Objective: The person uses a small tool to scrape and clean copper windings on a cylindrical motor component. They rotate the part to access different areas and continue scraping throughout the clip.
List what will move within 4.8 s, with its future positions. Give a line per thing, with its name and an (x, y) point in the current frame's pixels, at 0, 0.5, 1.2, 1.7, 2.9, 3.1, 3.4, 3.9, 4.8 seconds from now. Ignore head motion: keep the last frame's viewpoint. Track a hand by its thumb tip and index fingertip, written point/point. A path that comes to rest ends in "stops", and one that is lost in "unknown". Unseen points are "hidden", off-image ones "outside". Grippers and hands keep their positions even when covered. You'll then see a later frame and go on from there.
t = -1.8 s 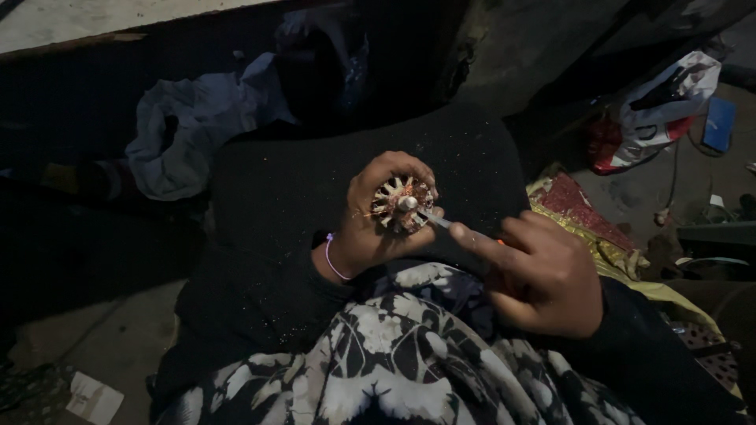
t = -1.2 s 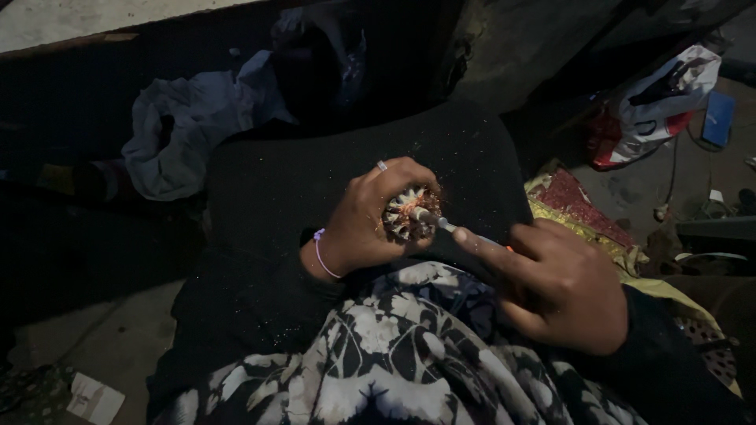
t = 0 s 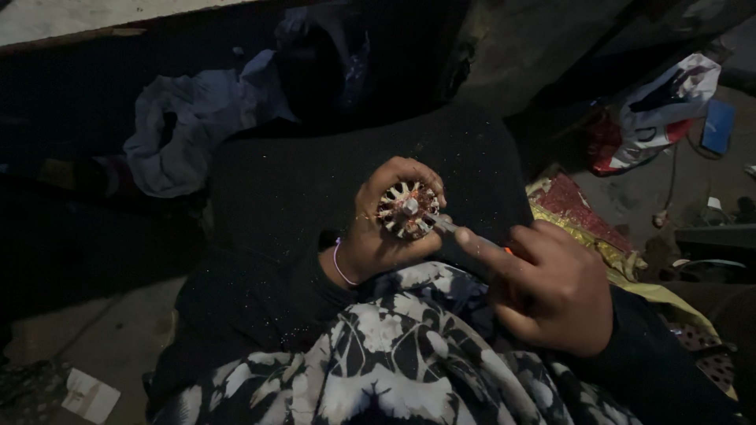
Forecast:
motor armature with copper windings: (409, 210) (418, 212) (413, 210) (411, 207) (414, 217) (415, 225) (416, 221) (417, 208) (424, 230)
small knife with orange handle: (484, 246) (477, 255) (480, 250) (483, 244) (497, 256) (502, 257) (498, 255) (484, 241) (507, 261)
left hand: (439, 237)/(429, 175) (456, 243)/(445, 178) (453, 225)/(438, 178) (448, 215)/(434, 178) (440, 249)/(448, 197) (437, 255)/(445, 212) (436, 250)/(446, 207) (444, 241)/(449, 185) (442, 266)/(454, 224)
right hand: (498, 286)/(462, 230) (471, 271)/(444, 244) (487, 289)/(455, 243) (491, 285)/(461, 233) (512, 297)/(476, 240) (519, 303)/(476, 246) (513, 293)/(475, 237) (501, 281)/(463, 224) (527, 301)/(476, 246)

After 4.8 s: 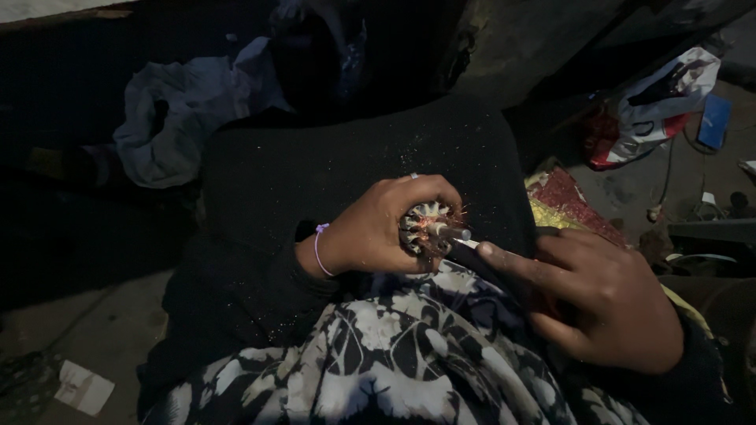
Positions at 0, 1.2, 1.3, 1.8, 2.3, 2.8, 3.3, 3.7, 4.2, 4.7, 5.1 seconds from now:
motor armature with copper windings: (426, 228) (425, 214) (426, 213) (419, 207) (422, 206) (413, 196) (421, 205) (406, 205) (378, 197) (382, 195) (394, 196)
small knife with orange handle: (510, 261) (493, 258) (492, 259) (488, 260) (475, 251) (505, 270) (498, 238) (482, 234) (447, 231) (458, 231) (468, 227)
left hand: (444, 264)/(458, 222) (462, 248)/(454, 178) (458, 250)/(452, 180) (453, 241)/(442, 176) (461, 236)/(448, 175) (450, 211)/(436, 165) (457, 216)/(438, 167) (450, 216)/(410, 169) (421, 191)/(387, 165) (425, 200)/(395, 160) (430, 203)/(399, 159)
right hand: (528, 302)/(479, 245) (505, 303)/(476, 247) (503, 303)/(472, 248) (498, 304)/(471, 250) (485, 283)/(448, 241) (504, 301)/(477, 261) (518, 274)/(475, 226) (503, 270)/(452, 222) (458, 259)/(421, 212) (469, 272)/(431, 220) (487, 266)/(438, 218)

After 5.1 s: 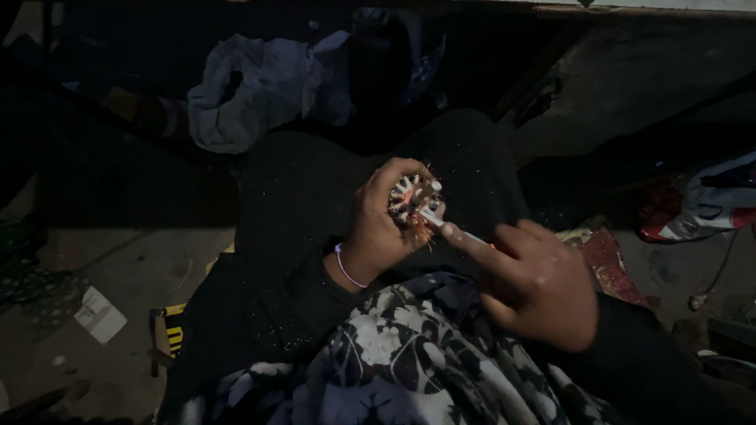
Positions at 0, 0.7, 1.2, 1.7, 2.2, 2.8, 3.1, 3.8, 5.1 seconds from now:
motor armature with copper windings: (415, 201) (405, 193) (415, 204) (419, 198) (419, 207) (418, 205) (417, 207) (437, 233) (422, 210)
small knife with orange handle: (477, 243) (465, 248) (484, 247) (490, 246) (487, 252) (476, 261) (482, 253) (480, 264) (494, 262)
left hand: (445, 213)/(425, 169) (445, 198)/(417, 164) (446, 210)/(427, 173) (454, 210)/(426, 168) (452, 241)/(437, 183) (456, 213)/(430, 173) (450, 232)/(431, 177) (457, 272)/(461, 214) (459, 238)/(444, 185)
right hand: (489, 284)/(450, 229) (472, 278)/(446, 223) (497, 287)/(453, 234) (490, 285)/(476, 220) (501, 288)/(461, 235) (477, 294)/(450, 234) (496, 291)/(459, 236) (487, 282)/(452, 262) (507, 291)/(471, 238)

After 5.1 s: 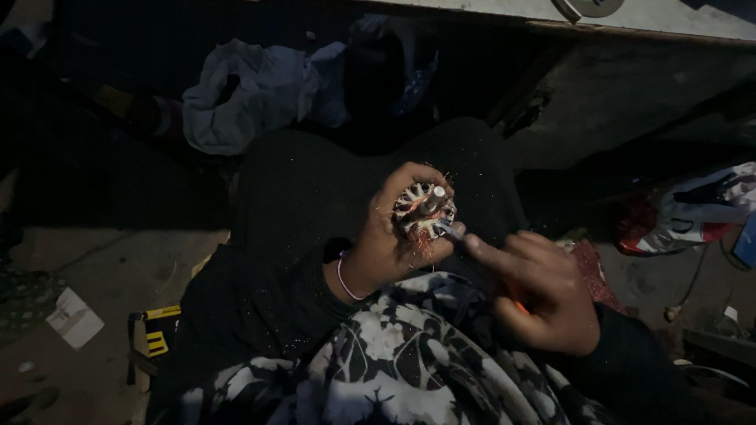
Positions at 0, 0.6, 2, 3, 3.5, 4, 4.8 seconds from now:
motor armature with copper windings: (424, 211) (424, 207) (434, 222) (418, 180) (401, 174) (404, 187) (412, 190)
small knife with orange handle: (494, 263) (482, 256) (483, 245) (479, 226) (479, 224) (486, 216) (475, 233)
left hand: (460, 239)/(446, 186) (457, 234)/(439, 179) (464, 242)/(448, 185) (445, 198)/(432, 158) (431, 194)/(411, 150) (437, 210)/(422, 162) (441, 222)/(432, 169)
right hand: (505, 293)/(471, 239) (482, 279)/(471, 222) (491, 270)/(459, 221) (479, 254)/(474, 202) (504, 237)/(481, 200) (510, 235)/(483, 190) (477, 265)/(453, 217)

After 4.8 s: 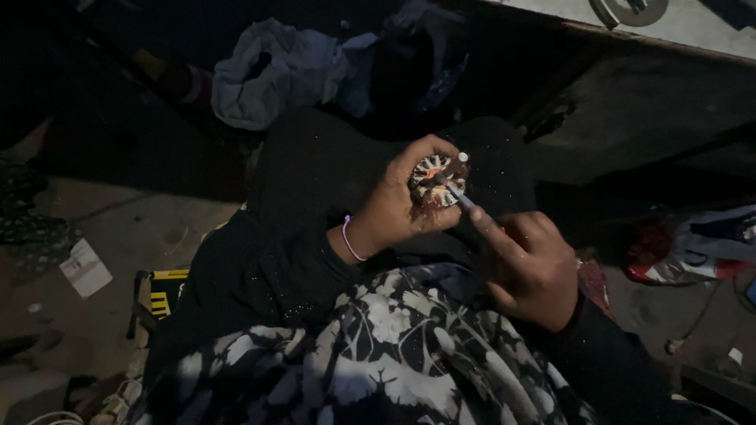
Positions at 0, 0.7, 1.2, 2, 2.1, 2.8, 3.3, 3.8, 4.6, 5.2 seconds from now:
motor armature with copper windings: (437, 182) (455, 217) (441, 203) (425, 171) (422, 171) (434, 181) (430, 172) (428, 174) (431, 179) (411, 170)
small knife with orange handle: (494, 230) (541, 198) (508, 261) (478, 223) (472, 220) (489, 234) (482, 220) (467, 216) (486, 231) (462, 224)
left hand: (462, 215)/(459, 162) (481, 243)/(480, 204) (472, 229)/(467, 176) (454, 184)/(437, 150) (449, 185)/(434, 150) (464, 187)/(447, 149) (458, 187)/(437, 144) (457, 197)/(440, 151) (459, 191)/(437, 152) (442, 178)/(421, 146)
right hand: (492, 263)/(474, 212) (539, 230)/(533, 171) (517, 306)/(498, 250) (470, 267)/(461, 201) (467, 258)/(459, 195) (490, 282)/(470, 217) (479, 269)/(465, 202) (457, 229)/(459, 182) (482, 271)/(463, 211) (460, 243)/(448, 191)

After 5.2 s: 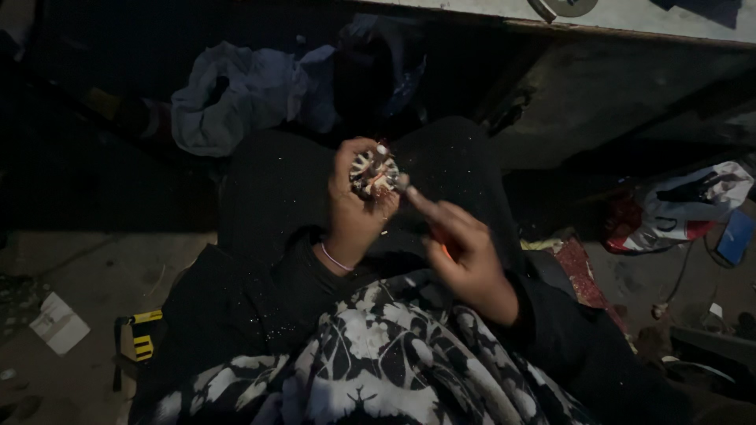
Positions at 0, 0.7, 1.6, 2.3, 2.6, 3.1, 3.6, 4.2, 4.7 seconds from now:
motor armature with copper windings: (374, 174) (390, 183) (394, 176) (371, 160) (387, 153) (384, 149) (379, 149) (365, 140) (386, 154)
small knife with orange handle: (431, 222) (452, 231) (458, 207) (486, 209) (463, 226) hidden hidden hidden (405, 249)
left hand: (407, 178)/(381, 149) (423, 195)/(399, 154) (430, 196)/(404, 151) (389, 163)/(399, 153) (393, 166)/(373, 116) (394, 172)/(372, 111) (392, 168)/(368, 111) (381, 160)/(359, 117) (408, 185)/(397, 125)
right hand: (431, 241)/(414, 191) (457, 275)/(433, 214) (450, 234)/(458, 178) (472, 234)/(489, 169) (459, 262)/(450, 202) (404, 342)/(351, 305) (326, 384)/(269, 355) (329, 391)/(288, 359) (425, 287)/(387, 235)

